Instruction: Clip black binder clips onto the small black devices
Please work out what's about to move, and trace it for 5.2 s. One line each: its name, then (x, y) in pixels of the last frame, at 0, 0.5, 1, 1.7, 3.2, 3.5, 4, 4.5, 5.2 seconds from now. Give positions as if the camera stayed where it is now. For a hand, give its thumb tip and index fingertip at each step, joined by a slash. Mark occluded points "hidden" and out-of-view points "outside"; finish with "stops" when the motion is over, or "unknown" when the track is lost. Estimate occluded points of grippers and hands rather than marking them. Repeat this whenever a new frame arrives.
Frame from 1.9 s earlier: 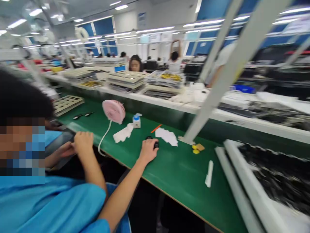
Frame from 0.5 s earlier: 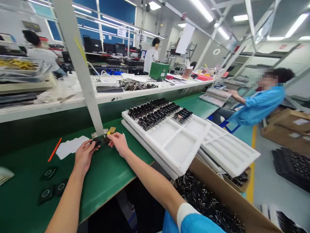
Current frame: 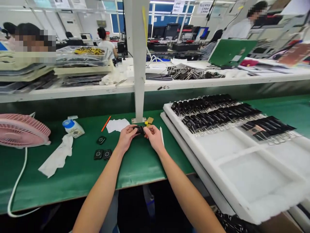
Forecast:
small black square device: (138, 130) (137, 132) (135, 131) (136, 135) (127, 124) (137, 133) (140, 163) (144, 171) (252, 130)
black binder clip: (142, 131) (140, 135) (139, 136) (141, 137) (128, 130) (136, 139) (136, 170) (138, 172) (242, 118)
black binder clip: hidden hidden hidden hidden outside (206, 219) (154, 163) (150, 170) (260, 138)
left hand: (138, 129)/(137, 126) (137, 130)/(136, 128) (135, 130)/(134, 127) (135, 134)/(135, 131) (139, 130)/(135, 124) (149, 133)/(144, 132) (146, 169)/(143, 162) (147, 178)/(146, 170) (134, 160)/(136, 152)
right hand: (145, 128)/(147, 130) (142, 133)/(142, 137) (141, 135)/(140, 137) (141, 136)/(139, 137) outside outside (161, 164)/(157, 169) (156, 173)/(150, 173) (276, 150)/(272, 143)

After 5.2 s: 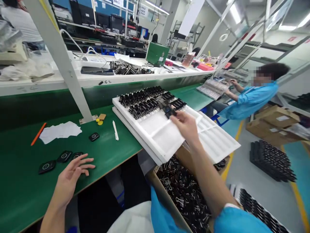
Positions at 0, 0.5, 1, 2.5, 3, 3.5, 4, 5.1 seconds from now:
small black square device: (94, 137) (94, 137) (92, 136) (87, 159) (78, 163) (83, 164) (87, 163) (74, 160)
black binder clip: hidden hidden (173, 158) (127, 168) (100, 153) (99, 158) (96, 158) (76, 163)
left hand: (81, 163)/(86, 154) (85, 162)/(86, 156) (99, 134)/(92, 131) (90, 159)/(88, 159) (80, 164)/(78, 162) (82, 164)/(81, 161) (88, 164)/(84, 160) (82, 159)/(79, 154)
right hand: (169, 119)/(169, 115) (174, 112)/(176, 109) (176, 161)/(177, 161) (120, 165)/(124, 170) (100, 159)/(100, 157) (101, 157)/(97, 159) (100, 159)/(95, 158) (165, 164)/(166, 162)

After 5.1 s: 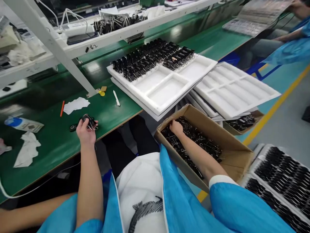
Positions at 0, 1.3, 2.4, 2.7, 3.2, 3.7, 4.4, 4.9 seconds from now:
small black square device: (87, 121) (101, 125) (110, 128) (114, 126) (167, 69) (167, 70) hidden hidden
small black square device: (88, 121) (88, 121) (88, 121) (88, 121) (90, 122) (88, 121) (92, 130) (80, 134)
black binder clip: (92, 125) (100, 130) (105, 131) (107, 128) (163, 67) (163, 68) hidden hidden
black binder clip: hidden (112, 119) (115, 125) (120, 124) (172, 70) (170, 73) hidden hidden
left hand: (90, 118)/(89, 116) (98, 124)/(99, 119) (105, 125)/(106, 122) (92, 122)/(94, 119) (92, 119)/(89, 121) (93, 120)/(85, 117) (91, 124)/(89, 125) (82, 129)/(81, 129)
right hand: (171, 124)/(172, 123) (109, 114)/(114, 119) (109, 118)/(110, 122) (115, 116)/(114, 117) (167, 70)/(170, 66) (196, 103)/(194, 103) (169, 129)/(171, 133) outside

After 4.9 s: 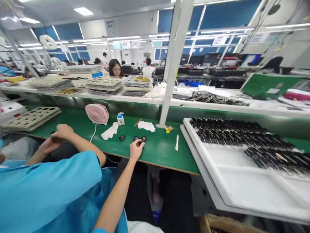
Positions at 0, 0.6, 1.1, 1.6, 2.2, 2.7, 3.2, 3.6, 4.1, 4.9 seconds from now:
small black square device: (139, 143) (139, 142) (151, 145) (157, 148) (148, 140) (151, 141) (151, 144) (154, 148) (153, 147) (158, 156)
black binder clip: hidden hidden (163, 150) (160, 150) (145, 144) (149, 146) (149, 150) (152, 153) (150, 151) (152, 155)
black binder clip: hidden hidden hidden hidden hidden hidden hidden hidden (166, 149) (163, 157)
left hand: (144, 142)/(143, 141) (143, 143)/(142, 141) (151, 143)/(150, 140) (158, 147)/(156, 144) (151, 140)/(152, 134) (155, 143)/(151, 138) (154, 144)/(152, 141) (157, 147)/(155, 146) (156, 147)/(155, 145) (159, 155)/(160, 153)
right hand: (99, 141)/(86, 139) (78, 154)/(86, 150) (168, 148)/(167, 155) (165, 149)/(161, 148) (226, 223)/(218, 231) outside (156, 153)/(169, 155) (72, 144)/(70, 141) (171, 148)/(169, 151) (166, 155)/(162, 157)

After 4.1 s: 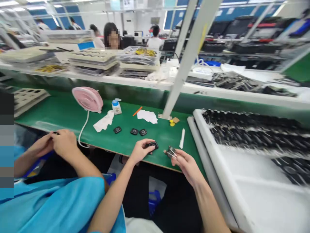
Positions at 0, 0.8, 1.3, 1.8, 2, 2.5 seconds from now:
small black square device: (153, 146) (158, 156) (160, 156) outside (303, 167) (293, 166)
small black square device: (143, 132) (143, 132) (143, 132) (144, 129) (146, 130) (153, 140)
black binder clip: (149, 149) (152, 154) (153, 153) (298, 163) (291, 158) (284, 158)
black binder clip: (170, 153) (164, 158) (166, 159) outside outside (301, 176)
left hand: (157, 147)/(156, 143) (159, 157)/(161, 153) (159, 156)/(161, 152) (147, 130)/(145, 129) (149, 130)/(146, 128) (158, 142)/(154, 137)
right hand: (177, 155)/(172, 154) (169, 158)/(164, 157) (169, 160)/(164, 159) outside outside (302, 181)/(304, 182)

